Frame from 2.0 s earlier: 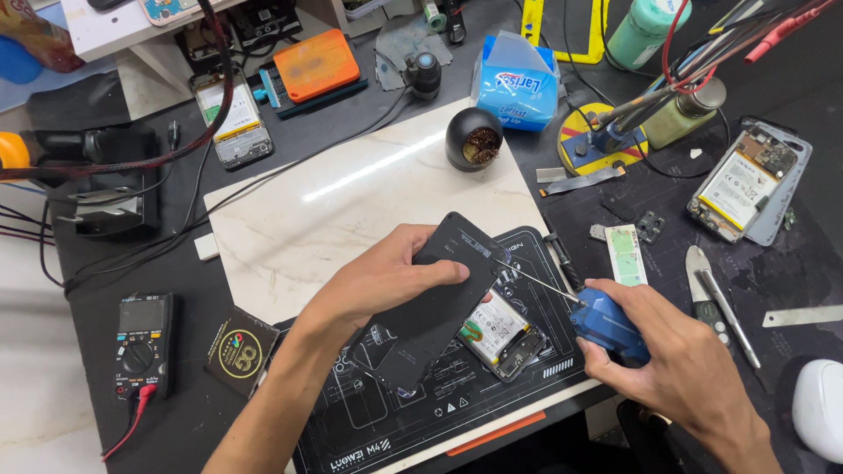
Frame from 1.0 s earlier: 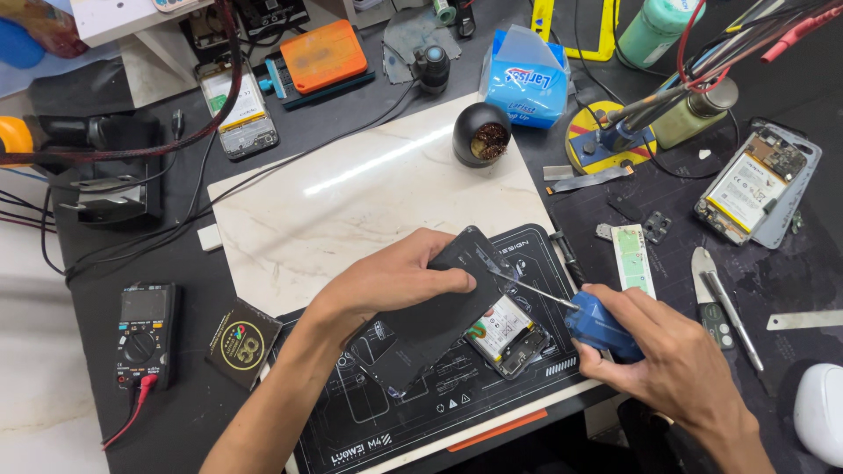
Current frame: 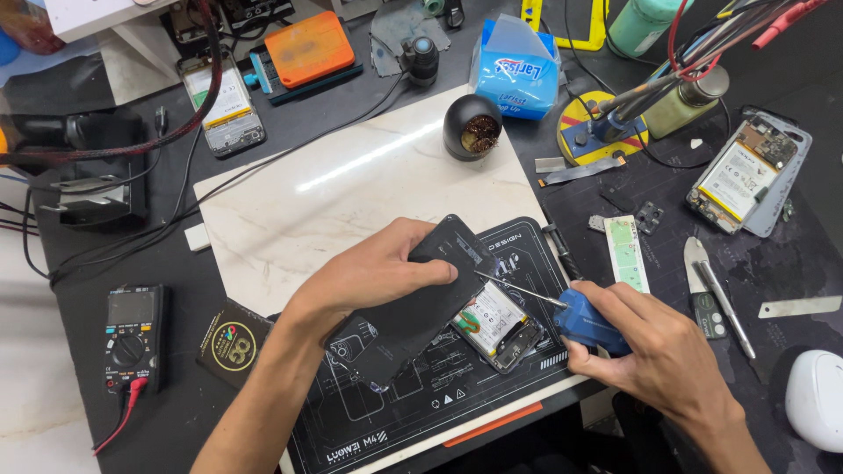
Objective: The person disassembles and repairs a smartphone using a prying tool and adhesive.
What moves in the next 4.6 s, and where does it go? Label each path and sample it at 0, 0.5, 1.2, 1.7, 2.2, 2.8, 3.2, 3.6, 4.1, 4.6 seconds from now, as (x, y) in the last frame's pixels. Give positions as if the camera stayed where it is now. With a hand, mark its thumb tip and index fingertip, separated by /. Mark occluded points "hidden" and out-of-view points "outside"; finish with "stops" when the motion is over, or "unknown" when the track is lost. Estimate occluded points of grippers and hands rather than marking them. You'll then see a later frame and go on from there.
blue phone back cover with black inner side: (418, 302) (418, 296) (424, 281) (423, 285) (420, 283) (417, 280) (418, 278) (417, 278) (416, 276) (411, 268)
blue electric glue remover tool: (590, 323) (591, 323) (574, 331) (581, 323) (575, 324) (571, 327) (570, 329) (568, 332) (561, 341) (555, 348)
left hand: (452, 275)/(465, 273) (450, 265)/(461, 262) (444, 240)/(449, 246) (447, 241)/(454, 245) (444, 240)/(449, 246) (444, 234)/(449, 242) (441, 234)/(448, 241) (440, 232)/(448, 241) (440, 229)/(446, 238) (431, 220)/(439, 226)
right hand: (572, 344)/(577, 285) (571, 344)/(577, 285) (556, 349)/(563, 290) (557, 342)/(570, 285) (554, 344)/(569, 287) (552, 347)/(564, 289) (551, 350)/(561, 290) (549, 352)/(557, 293) (543, 361)/(550, 300) (538, 370)/(540, 309)

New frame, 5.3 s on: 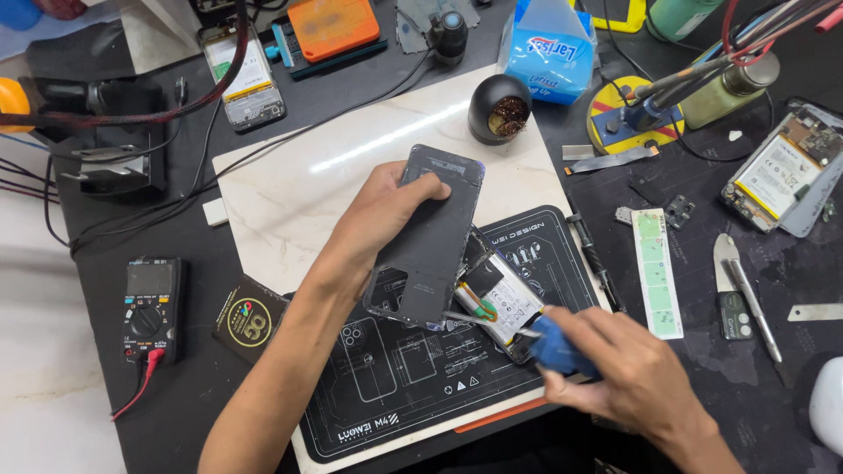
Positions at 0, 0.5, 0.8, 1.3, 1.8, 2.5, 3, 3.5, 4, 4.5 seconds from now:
blue phone back cover with black inner side: (427, 237) (467, 202) (495, 178) (574, 247) (667, 314) (474, 286) (437, 272) (446, 269) (449, 270) (499, 246)
blue electric glue remover tool: (562, 349) (713, 266) (712, 274) (713, 291) (706, 293) stops
left hand: (442, 187)/(449, 195) (460, 196)/(464, 153) (469, 181)/(478, 152) (521, 219)/(544, 239) (567, 324)/(574, 310) (416, 291)/(435, 252) (403, 281)/(415, 244) (406, 278)/(416, 247) (404, 276)/(416, 235) (417, 291)/(442, 274)
right hand: (546, 370)/(556, 306) (688, 259)/(745, 241) (691, 257)/(753, 247) (699, 257)/(754, 219) (744, 334)/(730, 312) (482, 340)/(498, 279) (470, 331)/(479, 273) (469, 329)/(480, 272) (477, 330)/(501, 271) (504, 302)/(536, 251)

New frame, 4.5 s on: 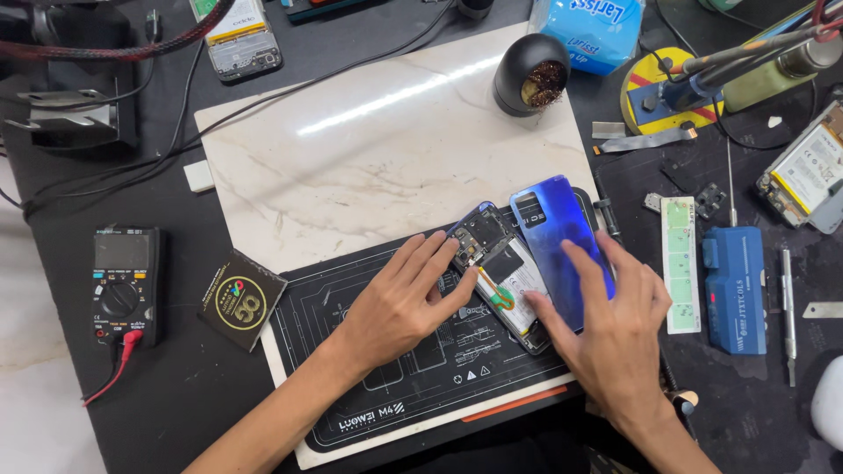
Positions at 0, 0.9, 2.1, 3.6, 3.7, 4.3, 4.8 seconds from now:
opened blue-framed smartphone: (506, 276) (503, 277) (500, 279) (502, 273) (503, 274) (484, 346) (489, 343)
left hand: (440, 283)/(469, 266) (432, 288)/(466, 262) (434, 291)/(454, 252) (434, 276)/(444, 224) (460, 307)/(469, 239) (479, 373)/(479, 288) (494, 392)/(486, 293)
right hand: (533, 298)/(573, 246) (483, 330)/(498, 262) (500, 325)/(479, 272) (478, 310)/(512, 231) (477, 314)/(517, 231) (492, 337)/(498, 290) (488, 335)/(496, 315)

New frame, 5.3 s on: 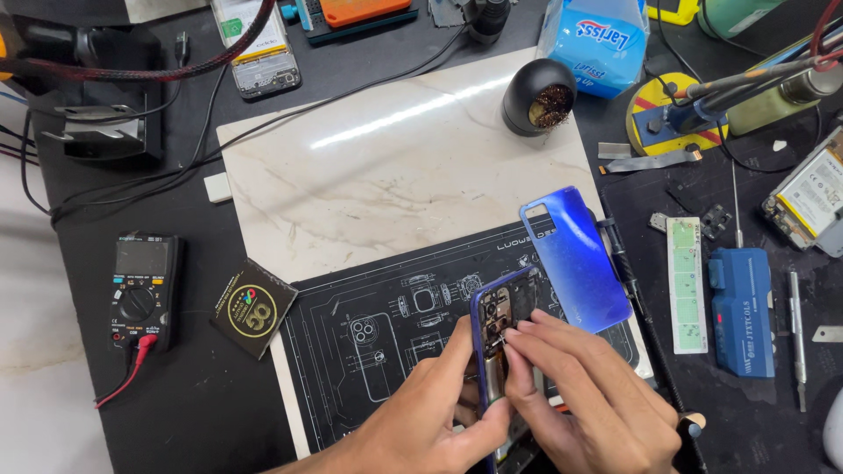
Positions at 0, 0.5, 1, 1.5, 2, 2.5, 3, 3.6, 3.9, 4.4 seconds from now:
opened blue-framed smartphone: (504, 365) (516, 372) (526, 391) (528, 397) (525, 395) (533, 402) (537, 401) (539, 413) (538, 424) (538, 432)
left hand: (508, 414)/(502, 302) (509, 429)/(517, 323) (518, 443)/(515, 336) (502, 448)/(488, 349) (496, 453)/(490, 344) (514, 449)/(526, 337) (519, 440)/(538, 343) (506, 393)/(519, 374) (507, 405)/(522, 390) (507, 413)/(513, 406)
right hand: (512, 348)/(523, 330) (513, 365)/(525, 344) (518, 441)/(516, 392) (515, 453)/(521, 399) (515, 446)/(522, 391) (525, 439)/(530, 388) (566, 390)/(559, 339) (568, 405)/(564, 354) (565, 413)/(563, 370) (565, 426)/(559, 380)

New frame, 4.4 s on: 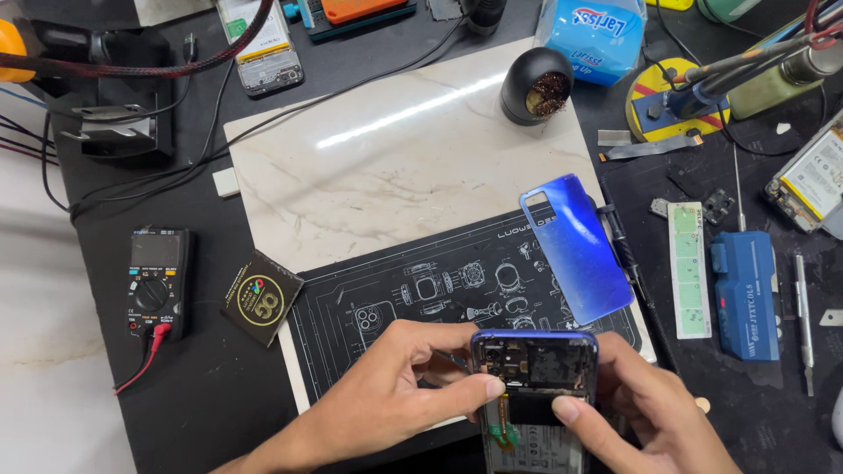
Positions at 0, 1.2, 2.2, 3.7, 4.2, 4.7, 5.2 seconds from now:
opened blue-framed smartphone: (533, 411) (527, 381) (563, 351) outside outside outside (686, 376)
left hand: (498, 388)/(506, 382) (495, 338)/(516, 334) (558, 353)/(552, 305) outside outside outside (722, 358)/(726, 339)
right hand: (563, 407)/(559, 363) (549, 357)/(539, 321) (614, 300)/(614, 297) outside outside outside outside/(824, 442)

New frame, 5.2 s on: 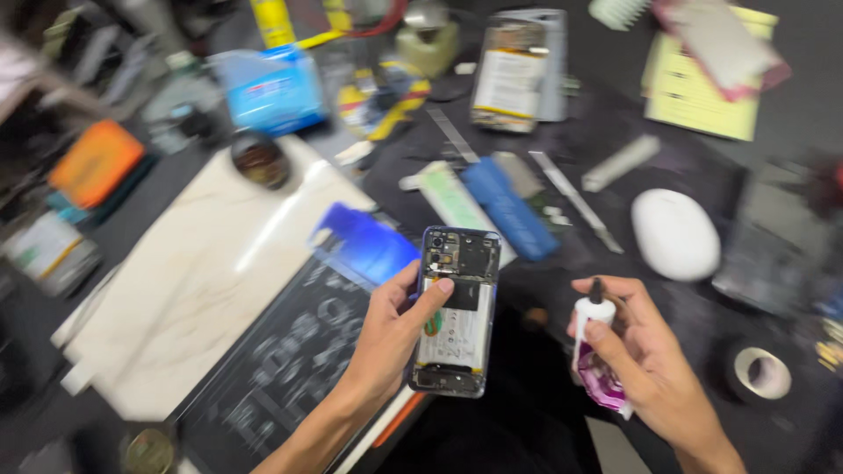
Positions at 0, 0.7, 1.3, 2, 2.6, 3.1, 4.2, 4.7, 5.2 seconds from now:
blue electric glue remover tool: (510, 209) (510, 209) (510, 209) (510, 209) (493, 183) (505, 198) (503, 211) stops
opened blue-framed smartphone: (454, 311) (326, 337) (325, 327) stops
purple and white glue tube: (599, 353) (432, 312) (442, 230) (594, 157) (594, 164) stops
small black camera lens cover: (445, 161) (445, 161) (445, 161) hidden hidden (376, 152) (304, 270) (300, 243) (303, 256)
left hand: (447, 286)/(461, 266) (303, 327)/(274, 326) (310, 323)/(273, 324) (454, 167)/(446, 157) (448, 174)/(445, 153) (360, 149)/(373, 142) (262, 331)/(251, 315) (273, 344)/(262, 325) (272, 341)/(263, 322)
right hand: (589, 330)/(582, 290) (404, 310)/(390, 271) (424, 257)/(425, 214) (564, 143)/(595, 101) (481, 199)/(489, 135) (482, 203)/(492, 143) (295, 268)/(288, 262) (286, 235)/(279, 226) (297, 258)/(299, 246)

